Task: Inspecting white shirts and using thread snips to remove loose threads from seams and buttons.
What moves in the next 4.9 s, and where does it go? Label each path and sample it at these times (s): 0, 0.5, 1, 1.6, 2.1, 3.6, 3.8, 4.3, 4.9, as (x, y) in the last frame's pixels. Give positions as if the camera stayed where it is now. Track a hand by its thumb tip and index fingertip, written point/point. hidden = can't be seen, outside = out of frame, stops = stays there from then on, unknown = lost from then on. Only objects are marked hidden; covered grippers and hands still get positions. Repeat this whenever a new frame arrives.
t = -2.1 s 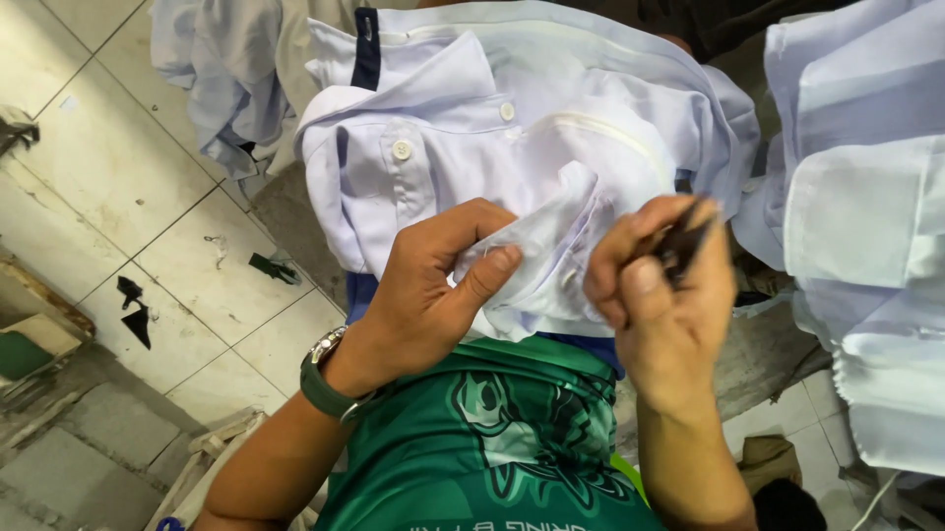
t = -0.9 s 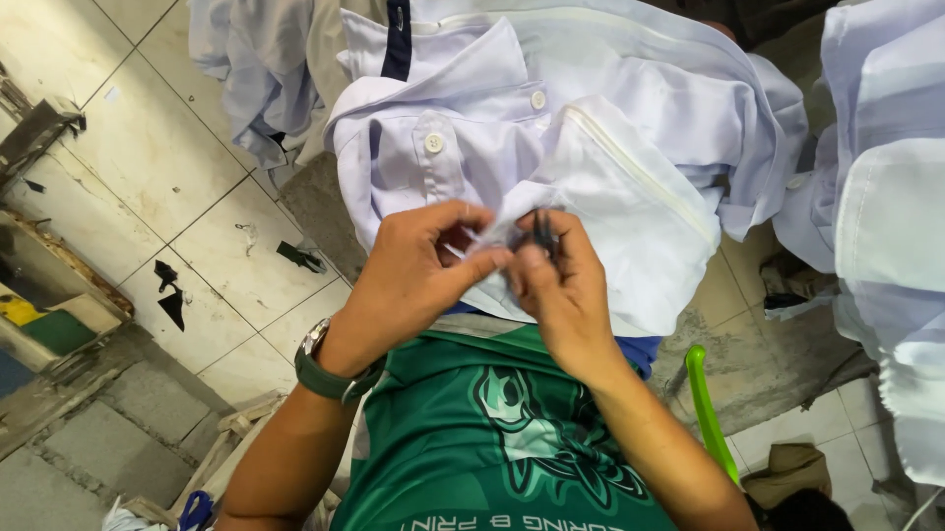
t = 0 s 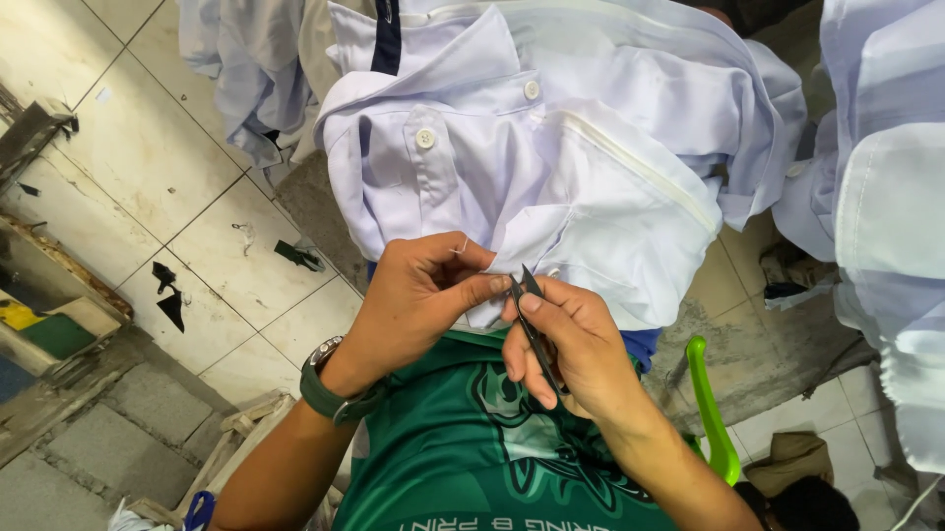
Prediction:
black thread snips: (534, 324) (526, 306) (621, 265) (606, 274) (615, 270) (579, 267) (596, 261) (588, 251) (588, 249)
left hand: (508, 283)/(507, 270) (502, 272)/(510, 265) (457, 234)/(471, 228) (556, 257)/(554, 248) (542, 240)/(535, 231) (523, 249)/(531, 236) (527, 250)/(534, 229) (522, 253)/(520, 216) (528, 267)/(530, 234)
right hand: (524, 300)/(501, 315) (518, 279)/(499, 290) (570, 269)/(582, 249) (563, 255)/(575, 258) (565, 255)/(583, 262) (529, 253)/(531, 250) (535, 249)/(540, 241) (530, 267)/(548, 223) (542, 283)/(531, 245)

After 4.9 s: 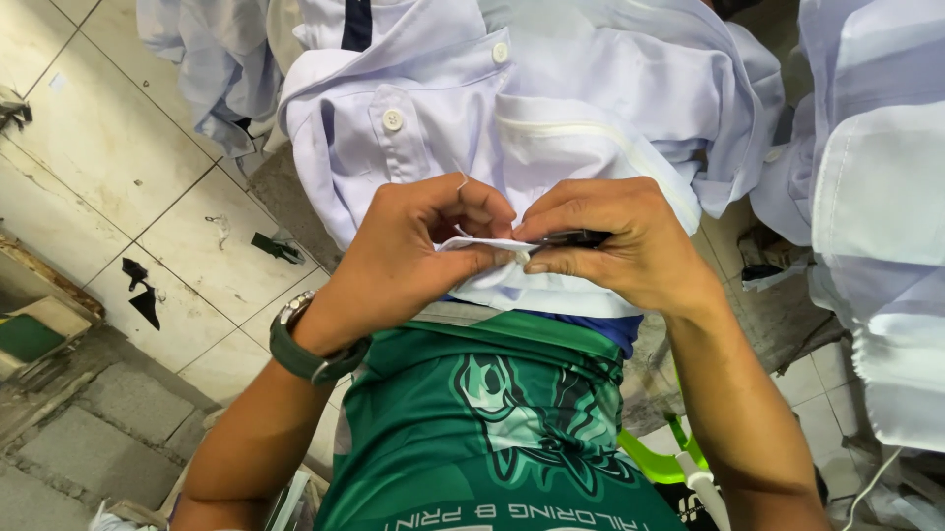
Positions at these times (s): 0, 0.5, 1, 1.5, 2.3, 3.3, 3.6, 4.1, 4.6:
black thread snips: (570, 239) (566, 237) (568, 258) (599, 238) (592, 208) (593, 212) (605, 227) (590, 239) (560, 178)
left hand: (509, 258)/(510, 225) (508, 273)/(514, 229) (501, 272)/(529, 202) (539, 251)/(546, 227) (540, 241)/(544, 224) (541, 238)/(542, 227) (547, 237)/(545, 235) (536, 231)/(543, 226) (528, 174)/(532, 168)
right hand: (523, 274)/(512, 236) (523, 288)/(507, 250) (524, 283)/(515, 260) (542, 249)/(544, 231) (541, 243)/(549, 221) (541, 238)/(555, 227) (553, 239)/(567, 232) (555, 235)/(569, 234) (546, 175)/(559, 184)

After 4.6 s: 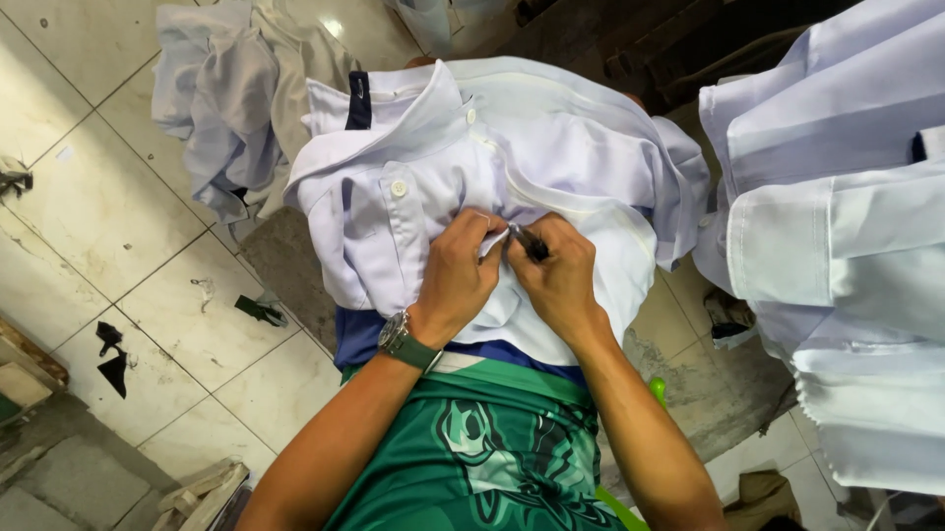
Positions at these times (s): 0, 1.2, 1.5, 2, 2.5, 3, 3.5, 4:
white button shirt with navy collar band: (487, 207) (486, 210) (492, 216) (504, 217) (467, 238) (489, 237) (488, 251) (483, 256)
black thread snips: (529, 242) (609, 304) (583, 302) (660, 316) (661, 285) (557, 349) (607, 307) (595, 283)
left hand: (502, 238)/(504, 233) (518, 335)/(539, 316) (505, 346)/(519, 308) (383, 222)/(394, 156) (414, 404)/(435, 377) (560, 210)/(552, 175) (556, 247)/(553, 249) (549, 247)/(547, 269)
right hand: (517, 239)/(528, 247) (580, 282)/(587, 272) (547, 302)/(558, 275) (624, 304)/(621, 302) (630, 275)/(623, 260) (541, 345)/(523, 337) (571, 303)/(581, 271) (559, 284)/(582, 263)

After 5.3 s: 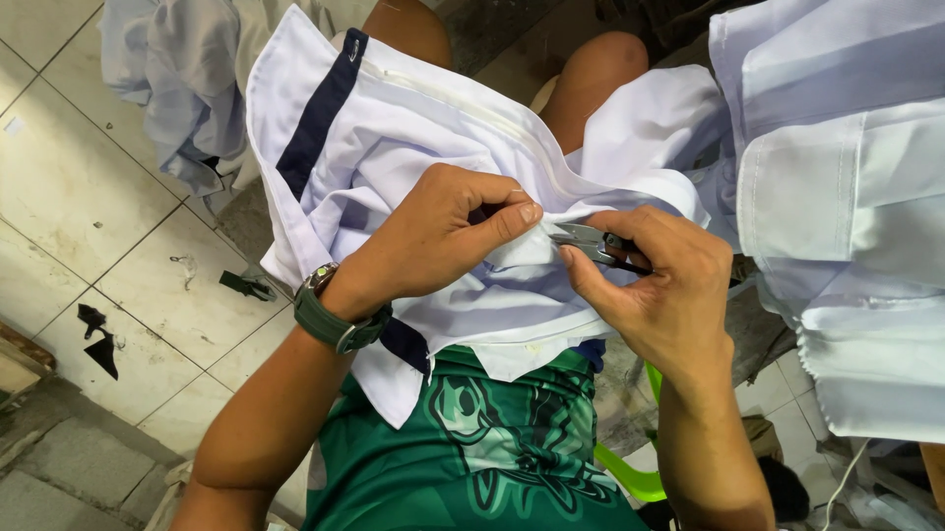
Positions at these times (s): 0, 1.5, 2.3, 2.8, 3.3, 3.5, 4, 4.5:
black thread snips: (602, 246) (581, 261) (585, 252) (580, 257) (596, 244) (589, 243) (593, 248) (584, 244)
left hand: (535, 204)/(525, 244) (539, 203)/(503, 237) (542, 213)/(512, 245) (539, 210)/(522, 241) (539, 208)/(517, 242) (540, 210)/(504, 247) (546, 206)/(496, 241) (544, 206)/(492, 239)
right hand: (560, 241)/(581, 223) (543, 267)/(562, 249) (548, 254)/(572, 242) (542, 258)/(571, 248) (557, 242)/(582, 237) (552, 240)/(579, 240) (555, 247)/(587, 243) (545, 241)/(579, 248)

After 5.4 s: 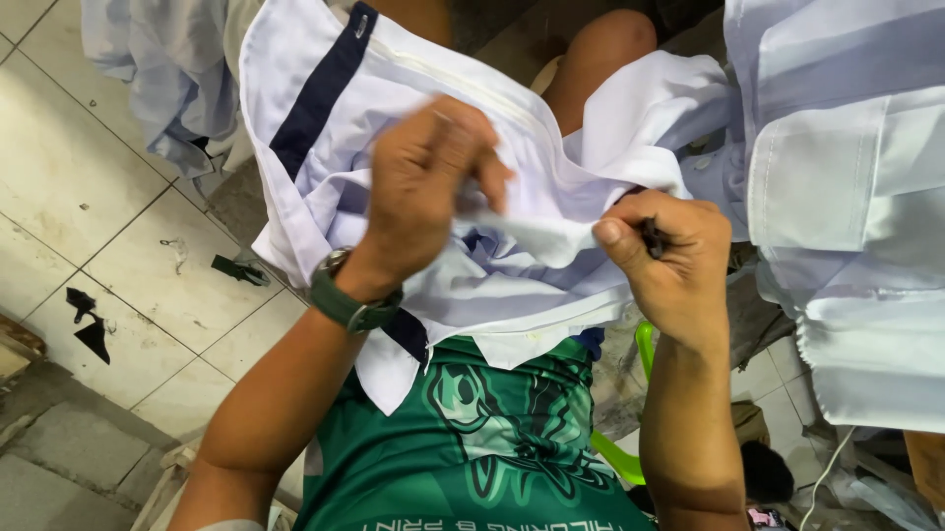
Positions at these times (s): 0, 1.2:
black thread snips: (651, 237) (621, 272)
left hand: (482, 140)/(508, 159) (450, 142)/(445, 152)
right hand: (595, 222)/(602, 236) (580, 267)/(574, 257)

